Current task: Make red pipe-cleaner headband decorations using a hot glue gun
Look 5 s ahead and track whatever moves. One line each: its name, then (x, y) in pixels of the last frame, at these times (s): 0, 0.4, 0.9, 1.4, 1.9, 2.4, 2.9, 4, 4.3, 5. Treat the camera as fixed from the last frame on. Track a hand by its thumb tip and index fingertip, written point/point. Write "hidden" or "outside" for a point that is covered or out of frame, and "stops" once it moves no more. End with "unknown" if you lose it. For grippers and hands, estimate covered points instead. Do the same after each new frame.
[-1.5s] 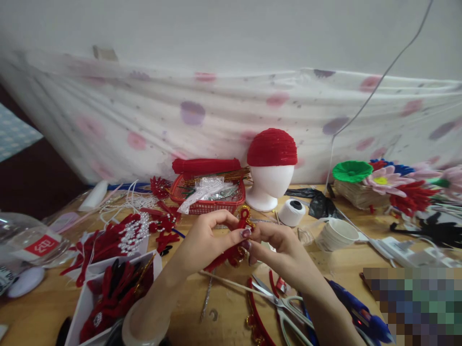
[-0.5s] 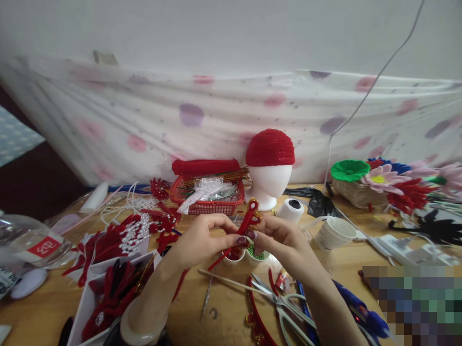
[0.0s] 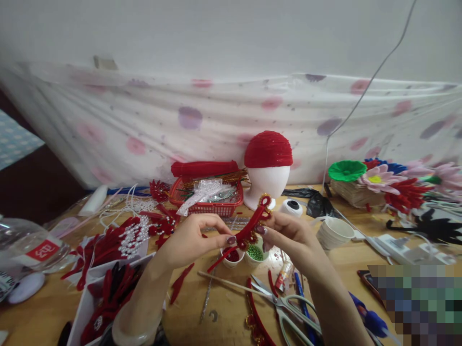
red pipe-cleaner band with gold-trimmed loops: (250, 227) (251, 225) (258, 220) (260, 211) (250, 220) (248, 224) (241, 235) (242, 245) (239, 240) (244, 230)
left hand: (235, 238)/(233, 238) (240, 235)/(237, 238) (231, 228)/(227, 233) (207, 198)/(214, 212) (233, 224)/(228, 218) (223, 218)/(221, 220) (214, 218)/(214, 225) (202, 222)/(207, 231) (191, 212)/(206, 213) (205, 220)/(212, 211)
right hand: (258, 228)/(255, 235) (258, 228)/(254, 234) (270, 220)/(271, 232) (282, 211)/(282, 226) (263, 221)/(260, 231) (260, 231)/(261, 249) (244, 251)/(239, 247) (240, 249)/(245, 245) (242, 242)/(242, 241) (258, 233)/(246, 230)

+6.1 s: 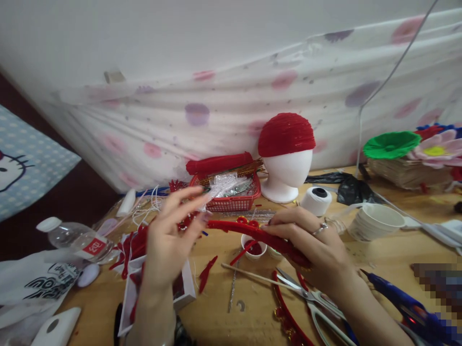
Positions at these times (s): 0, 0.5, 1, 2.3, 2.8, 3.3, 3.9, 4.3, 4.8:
red pipe-cleaner band with gold-trimmed loops: (258, 235) (265, 243) (257, 237) (255, 235) (269, 240) (256, 233) (258, 236) (261, 241) (260, 241)
left hand: (204, 210)/(209, 197) (247, 228)/(252, 234) (177, 202)/(173, 192) (187, 202)/(190, 200) (255, 240)/(264, 241) (165, 211)/(176, 219) (221, 223)/(228, 220) (245, 235)/(244, 235) (239, 233)/(240, 240)
right hand: (275, 230)/(261, 233) (267, 234)/(260, 237) (273, 232)/(263, 236) (268, 231)/(260, 235) (269, 232)/(264, 241) (271, 230)/(267, 238) (271, 231)/(265, 237) (264, 241)/(263, 242) (264, 238)/(260, 241)

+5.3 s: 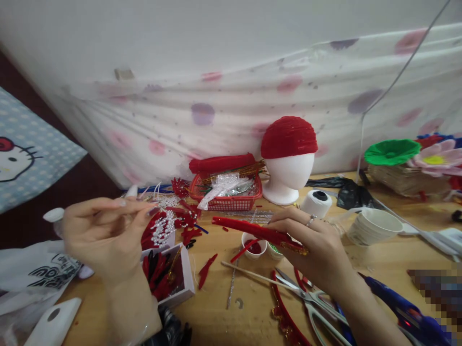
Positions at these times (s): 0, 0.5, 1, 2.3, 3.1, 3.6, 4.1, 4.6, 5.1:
red pipe-cleaner band with gold-trimmed loops: (260, 232) (261, 231) (267, 234) (268, 240) (268, 240) (280, 215) (266, 227) (264, 236) (261, 239)
left hand: (153, 201)/(121, 201) (173, 197)/(156, 229) (215, 215)/(215, 218) (220, 220)/(217, 225) (177, 209)/(168, 215) (162, 203)/(168, 216) (230, 218)/(230, 209) (223, 229)/(228, 227) (207, 219)/(220, 226)
right hand: (275, 227)/(266, 235) (277, 225)/(269, 234) (281, 234)/(271, 234) (300, 239)/(276, 245) (300, 237)/(275, 243) (282, 220)/(284, 223) (263, 231)/(274, 237) (268, 236)/(274, 245) (260, 241)/(270, 251)

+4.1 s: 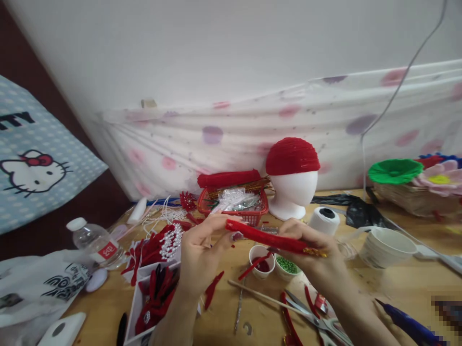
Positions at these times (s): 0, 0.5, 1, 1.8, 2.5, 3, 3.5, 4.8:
red pipe-cleaner band with gold-trimmed loops: (274, 240) (271, 250) (267, 253) (238, 239) (207, 249) (227, 330) (222, 310) (220, 271)
red pipe-cleaner band with gold-trimmed loops: (288, 323) (288, 323) (288, 323) (288, 323) (288, 323) (288, 323) (288, 323) (421, 312)
left hand: (241, 231)/(241, 222) (235, 241)/(240, 239) (220, 232)/(231, 238) (207, 212)/(207, 234) (218, 261)/(220, 255) (254, 339)/(255, 309) (235, 299)/(223, 281) (221, 273)/(211, 261)
right hand: (271, 245)/(282, 252) (276, 250)/(282, 259) (268, 254)/(279, 265) (270, 227)/(262, 229) (290, 251)/(288, 256) (274, 344)/(263, 333) (366, 337)/outside (458, 332)/outside

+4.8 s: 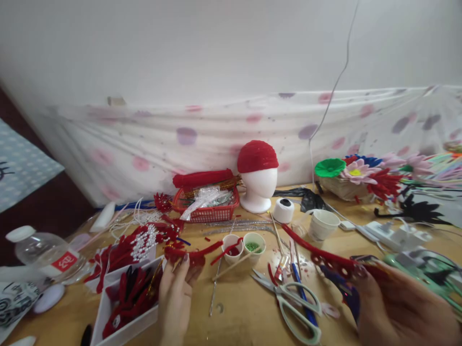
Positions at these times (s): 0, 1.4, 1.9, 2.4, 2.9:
red pipe-cleaner band with gold-trimmed loops: (191, 256) hidden hidden (131, 294) (123, 299)
red pipe-cleaner band with gold-trimmed loops: (332, 259) hidden hidden (113, 297) (113, 304)

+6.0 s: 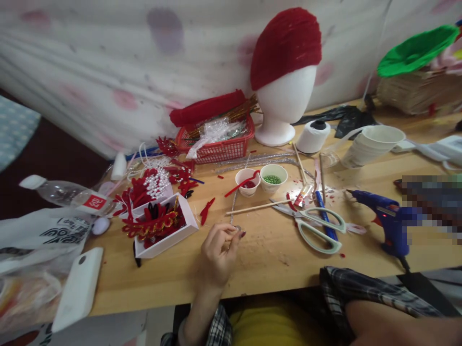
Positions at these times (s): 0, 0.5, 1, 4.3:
left hand: (234, 231)/(234, 245) (240, 233)/(245, 242) (217, 234)/(236, 229) (114, 163)/(123, 167)

